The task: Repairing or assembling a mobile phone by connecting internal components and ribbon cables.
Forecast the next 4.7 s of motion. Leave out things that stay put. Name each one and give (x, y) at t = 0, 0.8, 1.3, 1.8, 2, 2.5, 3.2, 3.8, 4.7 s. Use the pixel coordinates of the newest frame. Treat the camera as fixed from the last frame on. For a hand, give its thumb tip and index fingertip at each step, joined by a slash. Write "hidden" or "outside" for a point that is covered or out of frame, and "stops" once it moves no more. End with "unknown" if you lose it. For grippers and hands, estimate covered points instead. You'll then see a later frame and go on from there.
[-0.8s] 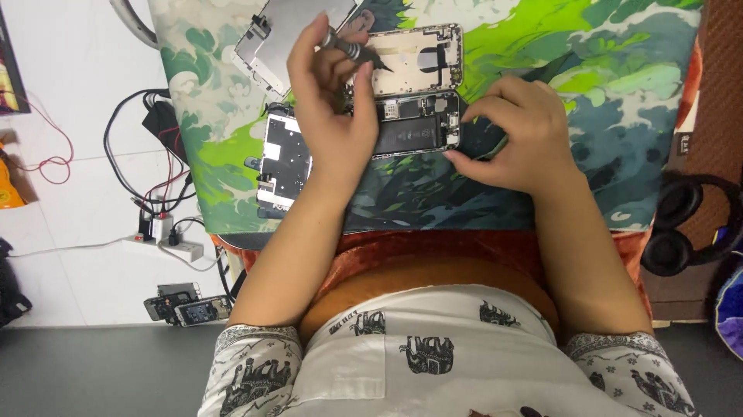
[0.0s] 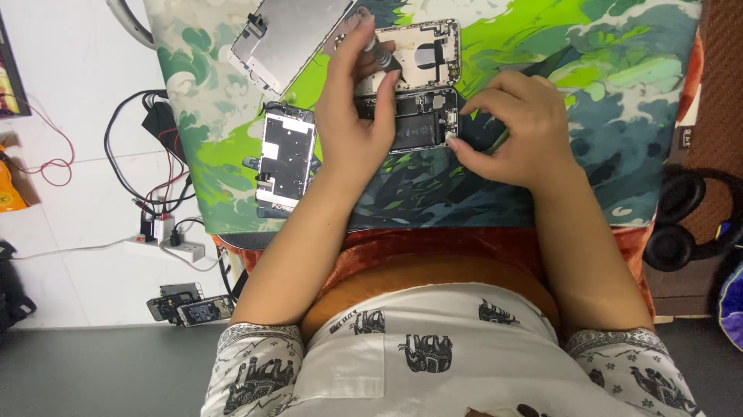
gray precision screwdriver: (382, 57) (411, 79) (425, 96) (410, 88) (410, 98) (437, 119) (438, 119) hidden hidden
left hand: (390, 73)/(371, 29) (420, 94)/(387, 47) (432, 111)/(418, 69) (422, 104)/(399, 60) (419, 113)/(396, 68) (441, 136)/(439, 99) (443, 136)/(443, 99) (482, 167)/(472, 169) (444, 138)/(455, 127)
right hand: (448, 136)/(465, 114) (443, 108)/(446, 99) (439, 116)/(449, 111) (459, 123)/(462, 96) (472, 99)/(475, 99) (454, 112)/(468, 110) (454, 111)/(469, 109) (452, 112)/(468, 111) (457, 109)/(466, 113)

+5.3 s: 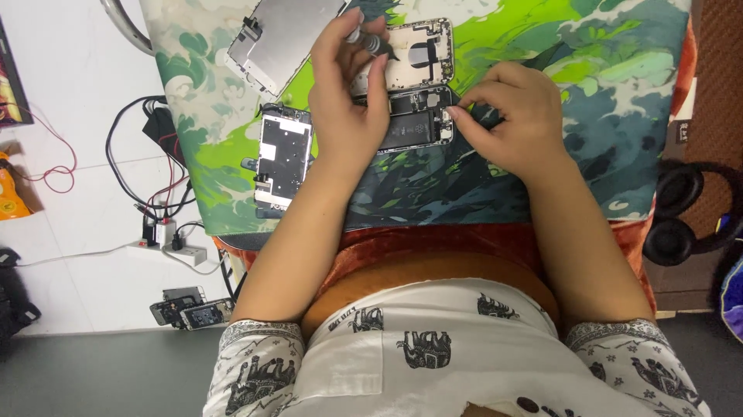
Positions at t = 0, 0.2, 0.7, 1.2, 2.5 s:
gray precision screwdriver: (371, 43) (354, 43) (395, 73) (420, 96) (367, 73)
left hand: (377, 59)/(358, 21) (364, 57)/(333, 20) (414, 88)/(369, 47) (425, 108)/(411, 70) (383, 86)/(331, 44)
right hand: (449, 107)/(461, 109) (450, 105)/(461, 107) (436, 101)/(443, 90) (437, 110)/(442, 106) (474, 86)/(473, 95)

